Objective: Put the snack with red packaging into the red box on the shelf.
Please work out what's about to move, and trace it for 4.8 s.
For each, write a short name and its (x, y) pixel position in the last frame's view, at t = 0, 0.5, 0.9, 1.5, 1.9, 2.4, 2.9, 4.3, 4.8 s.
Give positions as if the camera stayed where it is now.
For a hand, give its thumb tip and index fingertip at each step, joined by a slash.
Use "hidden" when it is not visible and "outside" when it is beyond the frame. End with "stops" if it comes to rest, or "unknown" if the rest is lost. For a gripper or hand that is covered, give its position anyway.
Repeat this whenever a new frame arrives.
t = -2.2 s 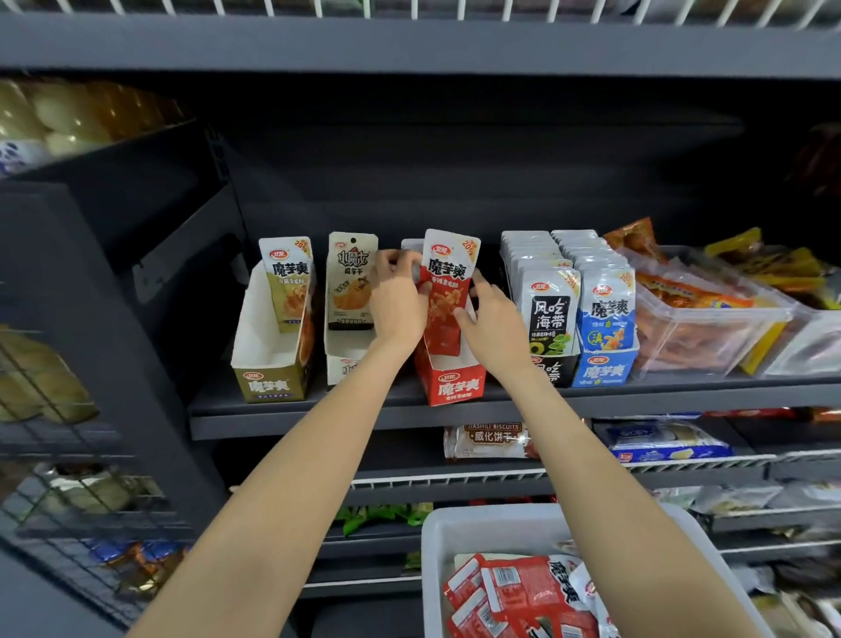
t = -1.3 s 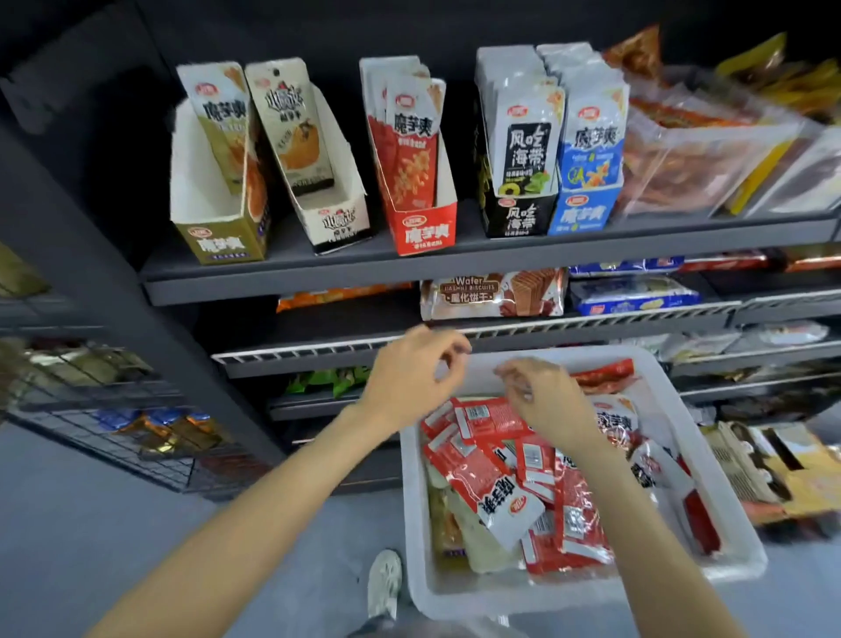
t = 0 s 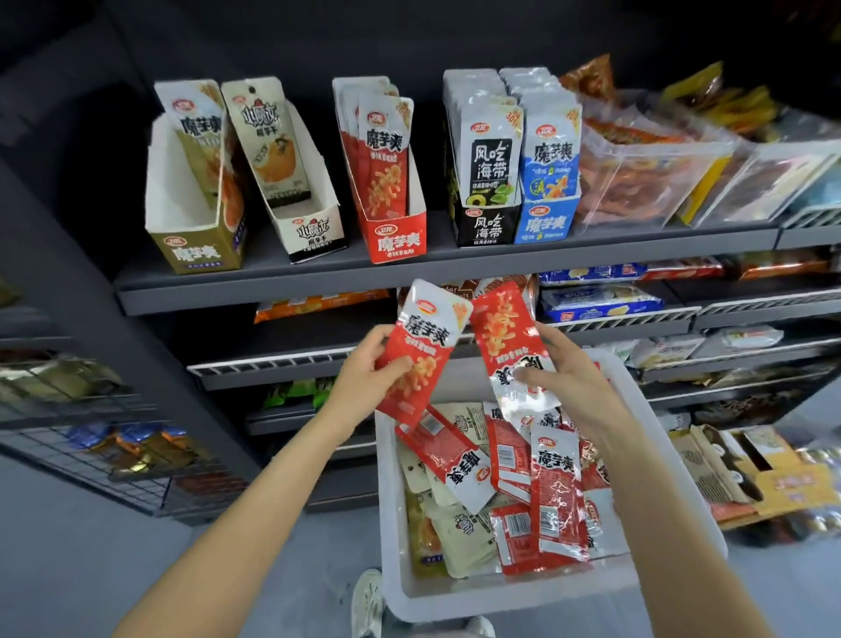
red konjac snack packet: (422, 351) (338, 75) (359, 103) (373, 123) hidden hidden hidden hidden hidden
red konjac snack packet: (514, 353) (485, 168) (475, 82) (396, 115) (378, 144) (378, 151) stops
red konjac snack packet: (447, 455) (447, 455) (447, 455) (447, 455) (447, 455) (447, 455) (463, 466) (413, 296) (360, 96)
red konjac snack packet: (510, 454) (510, 454) (510, 454) (510, 454) (510, 454) (510, 454) (507, 442) (503, 324) (488, 106)
left hand: (413, 352)/(413, 333) (342, 101)/(324, 69) (366, 114)/(339, 86) (370, 141)/(351, 122) (342, 126)/(340, 119) (370, 191)/(379, 194) (451, 471)/(468, 424) (401, 277)/(401, 266) (348, 98)/(333, 90)
right hand: (510, 373)/(514, 331) (506, 175)/(524, 167) (508, 115)/(517, 97) (435, 105)/(442, 102) (399, 126)/(402, 98) (429, 219)/(422, 208) (490, 459)/(500, 422) (513, 298)/(505, 311) (514, 128)/(525, 120)

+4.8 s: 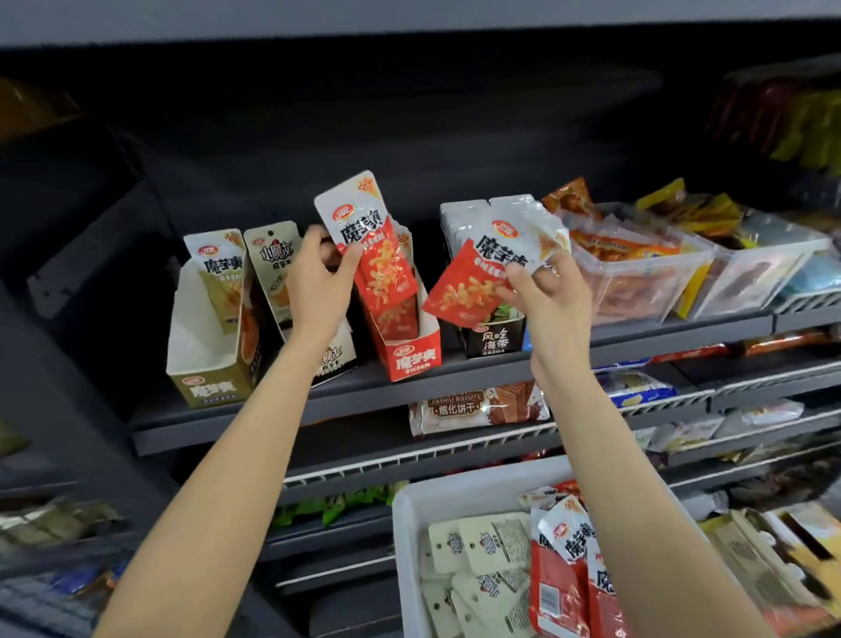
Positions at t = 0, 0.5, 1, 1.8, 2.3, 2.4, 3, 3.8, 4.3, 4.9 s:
red konjac snack packet: (369, 242) (389, 315) hidden hidden hidden hidden hidden hidden hidden hidden
red konjac snack packet: (493, 267) (401, 240) (399, 309) (399, 309) (399, 309) (399, 309) (399, 309) (399, 309) (399, 309) hidden
red konjac snack packet: (557, 579) (557, 579) (557, 579) (556, 582) (544, 565) (528, 556) (504, 544) (362, 261) (373, 253) hidden
red konjac snack packet: (603, 592) (603, 592) (609, 609) (618, 635) (598, 584) (589, 573) (595, 552) (489, 273) (456, 233) (391, 291)
left hand: (359, 242)/(345, 236) (358, 268)/(350, 251) (365, 285)/(351, 254) (563, 587)/(524, 563) (547, 591)/(519, 533) (524, 583)/(501, 526) (508, 564)/(489, 527) (345, 262)/(348, 246) (362, 255)/(346, 229) (361, 281)/(351, 254)
right hand: (513, 265)/(522, 257) (433, 219)/(433, 222) (409, 269)/(410, 236) (579, 594)/(596, 538) (571, 626)/(591, 558) (580, 623)/(586, 561) (615, 567)/(613, 547) (497, 278)/(503, 263) (476, 242)/(484, 225) (405, 276)/(418, 263)

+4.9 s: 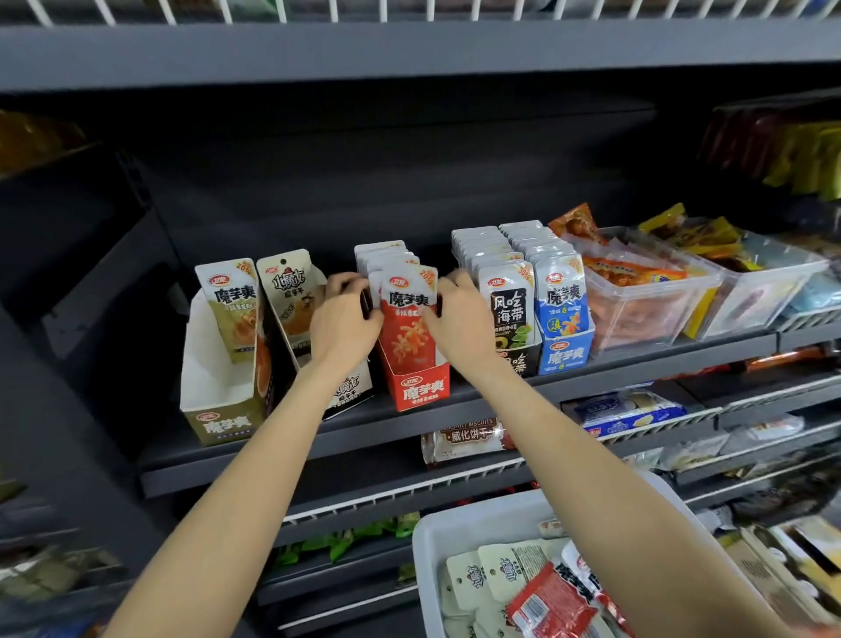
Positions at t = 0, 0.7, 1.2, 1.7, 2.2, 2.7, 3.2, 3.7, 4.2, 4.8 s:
red konjac snack packet: (552, 601) (552, 601) (567, 590) (522, 598) (518, 584) (512, 588) (414, 350) (409, 340) hidden hidden
red konjac snack packet: (595, 583) (595, 583) (601, 568) (585, 599) (597, 564) (602, 536) (552, 387) (448, 270) (411, 316) (411, 316)
left hand: (376, 308)/(365, 281) (477, 468)/(483, 463) (587, 632)/(540, 559) outside/(512, 556) (501, 595)/(500, 536) (532, 616)/(516, 571) (395, 360)/(390, 346) (392, 324)/(375, 302) (389, 331)/(370, 293) (570, 528)/(574, 517)
right hand: (422, 303)/(433, 289) (548, 498)/(536, 487) (604, 594)/(618, 552) (594, 628)/(586, 559) (605, 534)/(605, 522) (613, 516)/(615, 521) (577, 375)/(573, 350) (476, 260)/(475, 245) (439, 311)/(441, 278) (638, 553)/(624, 537)

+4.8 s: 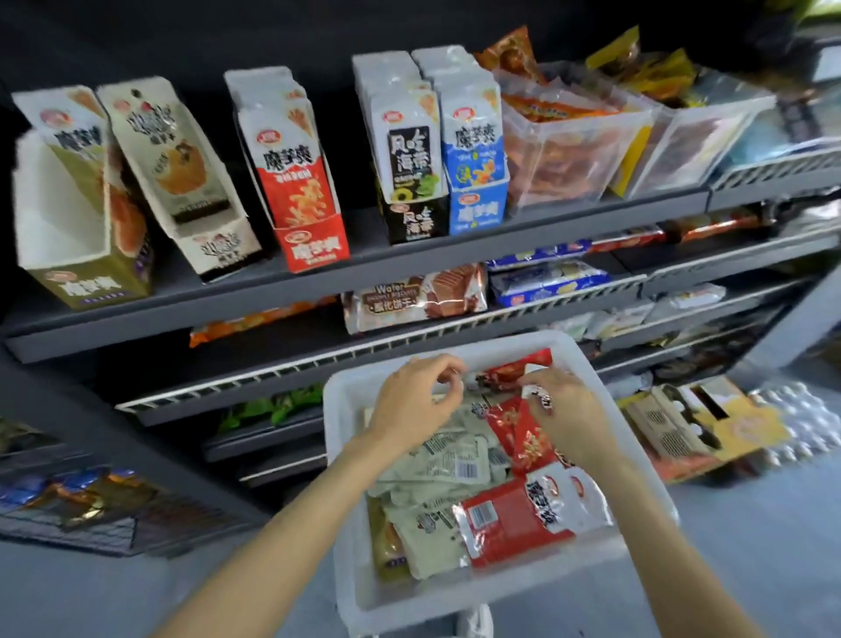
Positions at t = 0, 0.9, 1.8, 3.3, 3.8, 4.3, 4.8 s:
red konjac snack packet: (506, 424) (450, 397) (250, 197) hidden hidden hidden hidden
red konjac snack packet: (532, 438) (535, 407) (439, 226) (293, 178) stops
red konjac snack packet: (523, 514) (523, 514) (523, 514) (523, 514) (523, 514) (535, 511) (508, 458)
left hand: (461, 375)/(468, 367) (425, 375)/(422, 379) (227, 169)/(206, 145) (237, 145)/(225, 110) (451, 416)/(456, 405) (531, 545)/(530, 457) (504, 495)/(503, 433)
right hand: (530, 397)/(520, 385) (543, 391)/(544, 386) (456, 220)/(470, 207) (318, 176)/(324, 124) (512, 427)/(501, 412) (578, 469)/(576, 423) (573, 435)/(581, 429)

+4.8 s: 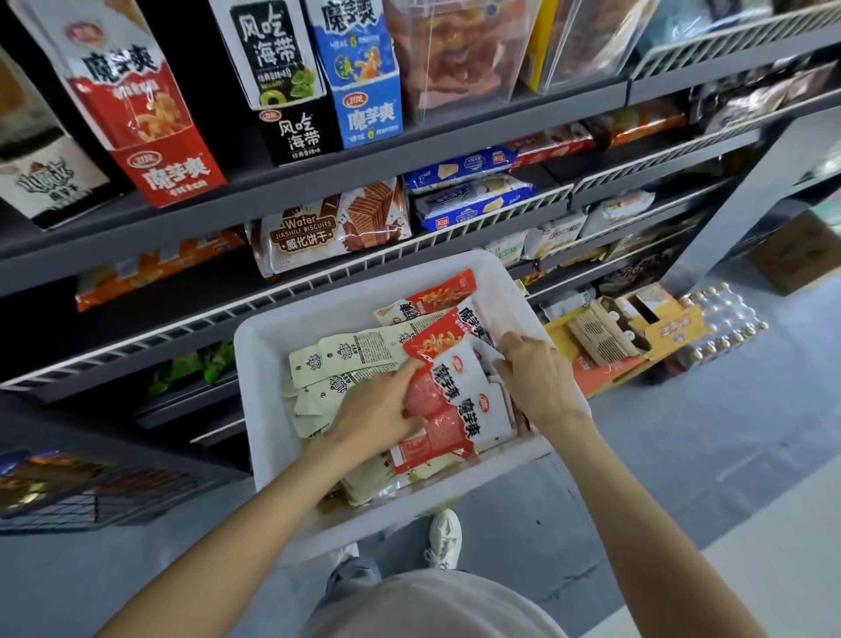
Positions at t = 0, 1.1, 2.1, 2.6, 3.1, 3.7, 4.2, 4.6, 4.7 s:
red konjac snack packet: (438, 383) (294, 334) outside (72, 1) (53, 18) hidden hidden hidden hidden
red konjac snack packet: (497, 364) (392, 352) (225, 170) (176, 18) outside (103, 49) stops
left hand: (432, 417)/(429, 359) (321, 345)/(275, 302) outside (40, 7)/outside (86, 95)/(46, 48) (138, 215)/(175, 219) (406, 343)/(401, 310) (454, 363)/(423, 321) (451, 363)/(428, 317)
right hand: (497, 352)/(506, 346) (378, 343)/(378, 311) (170, 177)/(206, 126) outside outside (303, 225)/(288, 214) (470, 339)/(469, 312) (454, 307)/(441, 297) (456, 311)/(445, 302)

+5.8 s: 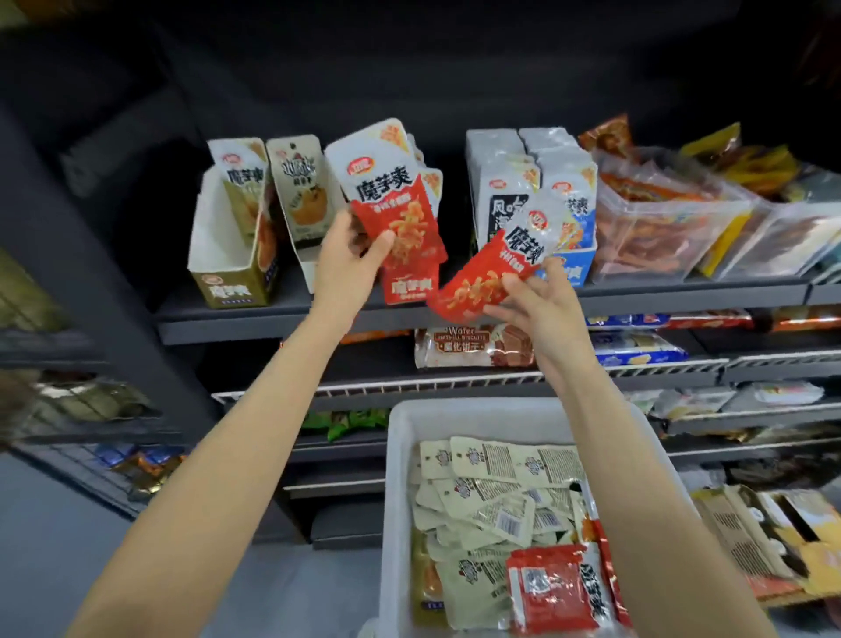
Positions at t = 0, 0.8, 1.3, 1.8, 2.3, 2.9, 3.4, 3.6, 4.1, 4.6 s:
red konjac snack packet: (499, 260) (419, 200) (402, 215) (402, 215) (402, 215) (402, 215) (402, 215) (402, 215) (402, 215) hidden
red konjac snack packet: (559, 588) (559, 588) (559, 588) (559, 588) (555, 588) (570, 577) (507, 463) (474, 442) (363, 257) (362, 167)
red konjac snack packet: (608, 566) (608, 566) (608, 566) (608, 566) (604, 533) (594, 505) (607, 460) (575, 443) (473, 176) (418, 217)
left hand: (390, 229)/(375, 202) (392, 237)/(377, 191) (385, 237)/(360, 194) (513, 472)/(517, 451) (562, 592)/(563, 534) (565, 597)/(567, 518) (507, 463)/(501, 426) (482, 431)/(469, 394) (369, 257)/(378, 263) (345, 154)/(347, 140)
right hand: (504, 275)/(518, 257) (430, 209)/(445, 200) (436, 249)/(452, 214) (573, 480)/(566, 468) (593, 545)/(613, 515) (605, 504)/(616, 481) (625, 443)/(625, 438) (587, 422)/(586, 428) (488, 185)/(496, 169) (421, 221)/(428, 214)

